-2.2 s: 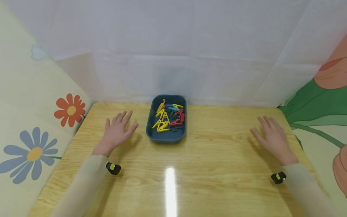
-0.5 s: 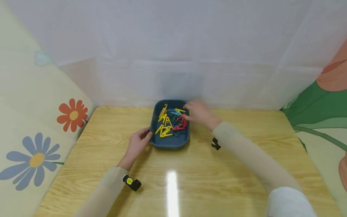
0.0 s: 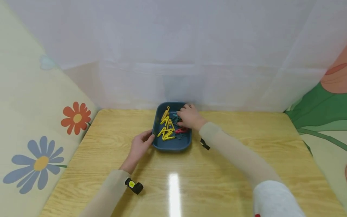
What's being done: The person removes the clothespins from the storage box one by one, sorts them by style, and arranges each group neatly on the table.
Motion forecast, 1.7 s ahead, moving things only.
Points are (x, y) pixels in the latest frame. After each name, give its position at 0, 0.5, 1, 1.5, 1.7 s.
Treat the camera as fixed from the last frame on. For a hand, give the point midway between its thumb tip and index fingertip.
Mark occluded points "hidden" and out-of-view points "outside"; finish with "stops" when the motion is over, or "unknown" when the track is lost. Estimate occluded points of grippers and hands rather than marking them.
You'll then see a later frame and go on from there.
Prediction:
dark green cloud-shaped clip: (176, 121) (176, 121) (176, 120) (176, 114) (183, 109)
right hand: (167, 121) (168, 122) (167, 121) (169, 116) (175, 112)

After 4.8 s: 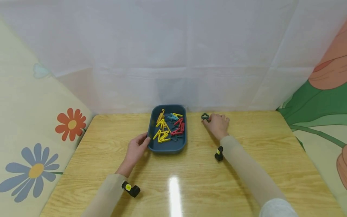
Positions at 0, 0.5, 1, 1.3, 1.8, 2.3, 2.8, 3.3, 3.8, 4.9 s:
red clothespin: (177, 132) (177, 132) (177, 132) (177, 132) (177, 132) (177, 132) (175, 132) (176, 133) (174, 124) (204, 122)
right hand: (195, 121) (197, 120) (195, 118) (188, 116) (175, 119) (167, 127) (166, 131) (167, 132) (165, 126) (192, 124)

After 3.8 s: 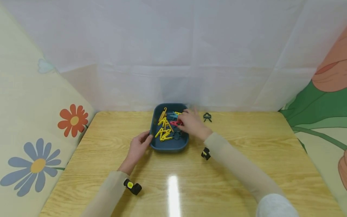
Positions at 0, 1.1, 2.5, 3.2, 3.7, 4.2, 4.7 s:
red clothespin: (176, 123) (206, 121) (209, 128) stops
right hand: (167, 125) (194, 124) (196, 130) (196, 129) (191, 122) (172, 123) (159, 133)

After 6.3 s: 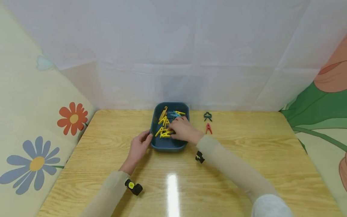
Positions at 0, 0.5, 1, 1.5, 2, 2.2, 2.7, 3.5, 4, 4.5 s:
yellow clothespin: (166, 135) (175, 122) (199, 116) (211, 121) (218, 126) stops
right hand: (159, 133) (168, 123) (190, 118) (202, 124) (208, 128) stops

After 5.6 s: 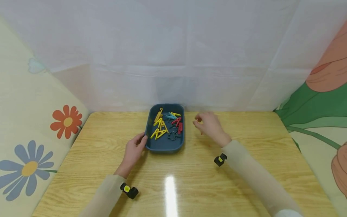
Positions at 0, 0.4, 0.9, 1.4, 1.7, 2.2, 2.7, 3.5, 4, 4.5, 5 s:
dark green cloud-shaped clip: (173, 136) (173, 136) (173, 136) (173, 136) (172, 136) (172, 136) (171, 136) (172, 125) (188, 116) (206, 111) (215, 113)
right hand: (183, 121) (168, 127) (163, 133) (163, 133) (163, 131) (163, 130) (163, 131) (164, 126) (180, 117) (197, 114) (205, 118)

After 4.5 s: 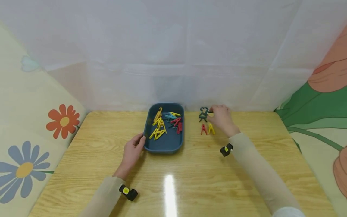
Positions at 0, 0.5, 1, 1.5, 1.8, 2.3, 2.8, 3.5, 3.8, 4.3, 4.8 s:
dark green cloud-shaped clip: (205, 111) (215, 113) (213, 116) stops
right hand: (197, 114) (204, 118) (204, 121) (204, 119) (205, 119) (206, 121) (206, 121) (190, 115) (173, 116) (162, 123) (161, 123)

